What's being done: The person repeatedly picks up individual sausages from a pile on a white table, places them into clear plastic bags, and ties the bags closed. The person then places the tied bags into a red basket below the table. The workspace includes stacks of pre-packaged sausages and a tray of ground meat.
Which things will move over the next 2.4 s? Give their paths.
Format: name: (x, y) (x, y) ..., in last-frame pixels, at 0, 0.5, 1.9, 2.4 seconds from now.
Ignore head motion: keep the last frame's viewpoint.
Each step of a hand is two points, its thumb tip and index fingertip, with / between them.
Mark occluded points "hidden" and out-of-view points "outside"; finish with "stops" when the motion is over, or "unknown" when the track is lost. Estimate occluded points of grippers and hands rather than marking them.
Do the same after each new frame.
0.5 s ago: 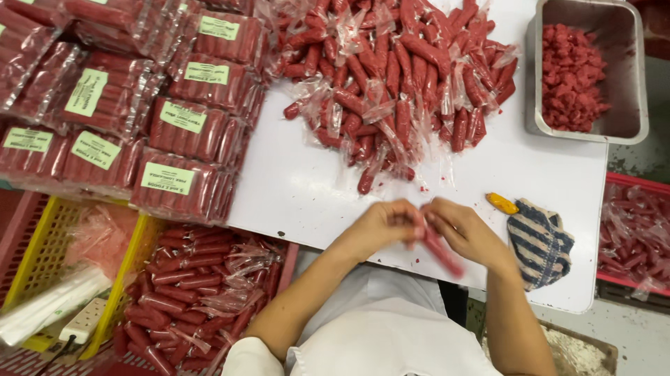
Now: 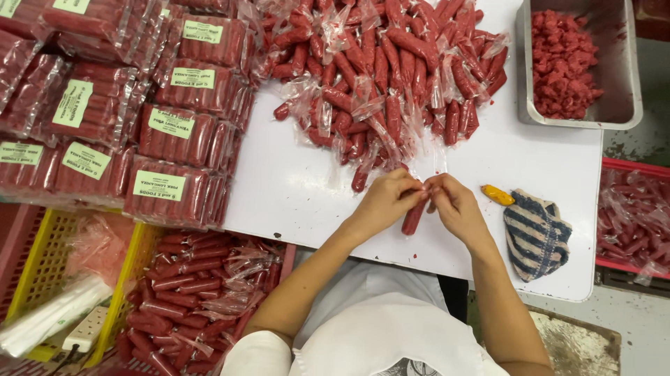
left hand: (424, 196)/(423, 189) (413, 198)/(409, 194) (342, 210)/(346, 207) (387, 176)/(384, 156)
right hand: (437, 188)/(426, 193) (419, 197)/(418, 191) (371, 157)/(366, 159) (394, 176)/(399, 170)

